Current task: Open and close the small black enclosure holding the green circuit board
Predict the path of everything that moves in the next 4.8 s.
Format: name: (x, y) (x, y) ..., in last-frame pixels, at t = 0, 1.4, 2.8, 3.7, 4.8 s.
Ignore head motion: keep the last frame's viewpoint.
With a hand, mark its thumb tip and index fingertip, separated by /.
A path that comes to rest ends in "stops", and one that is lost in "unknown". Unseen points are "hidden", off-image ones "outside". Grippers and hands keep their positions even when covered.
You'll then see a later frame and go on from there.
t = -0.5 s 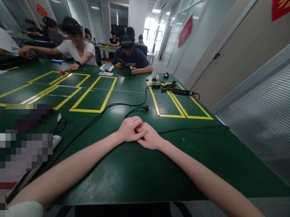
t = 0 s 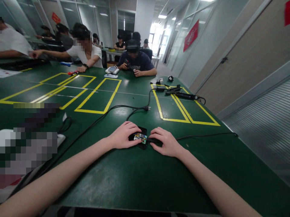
green circuit board with black cables: (140, 138) (138, 137) (139, 131) (139, 139) (139, 139)
left hand: (141, 141)/(142, 134) (135, 144)/(140, 133) (129, 124)/(118, 133) (132, 130)/(117, 135) (131, 132)/(117, 135)
right hand: (150, 141)/(148, 140) (147, 139)/(147, 140) (149, 133)/(151, 137) (149, 138)/(152, 144) (148, 140)/(149, 142)

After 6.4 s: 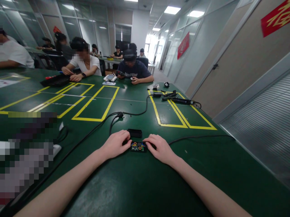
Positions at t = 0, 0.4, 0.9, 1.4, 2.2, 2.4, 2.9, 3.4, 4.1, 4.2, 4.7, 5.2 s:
black enclosure lid: (135, 133) (135, 133) (136, 137) (137, 139) (138, 143) stops
left hand: (130, 140)/(127, 142) (136, 155)/(134, 135) (135, 155)/(138, 132) (134, 155)/(139, 136) (134, 154)/(140, 142) (135, 154)/(139, 144) (135, 153)/(139, 145) (131, 153)/(139, 144) (134, 149)/(140, 144) (136, 150)/(140, 144) (139, 151)/(143, 140) (138, 151)/(143, 141)
right hand: (146, 142)/(143, 144) (144, 144)/(138, 137) (145, 145)/(140, 141) (147, 144)/(141, 143) (147, 146)/(142, 143) (146, 149)/(142, 145) (146, 152)/(143, 147) (144, 153)/(141, 146) (143, 153)/(140, 145) (143, 152)/(138, 145) (142, 150)/(138, 143) (142, 150)/(138, 143)

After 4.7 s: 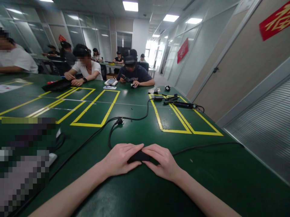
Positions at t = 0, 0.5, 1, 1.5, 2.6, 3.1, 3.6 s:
black enclosure base: (140, 160) (141, 159) (141, 159) (142, 158) (151, 165) (185, 122) (202, 127)
black enclosure lid: (140, 156) (141, 155) (141, 155) (142, 154) (152, 159) (187, 120) (203, 125)
left hand: (141, 161)/(145, 149) (140, 160)/(145, 149) (139, 160)/(144, 150) (139, 160)/(145, 150) (139, 157)/(148, 153) (134, 152)/(143, 146) (134, 152)/(140, 149)
right hand: (145, 160)/(140, 152) (145, 159)/(140, 152) (146, 159)/(141, 152) (145, 158)/(141, 152) (149, 153)/(145, 157) (190, 120)/(183, 126) (205, 122)/(198, 127)

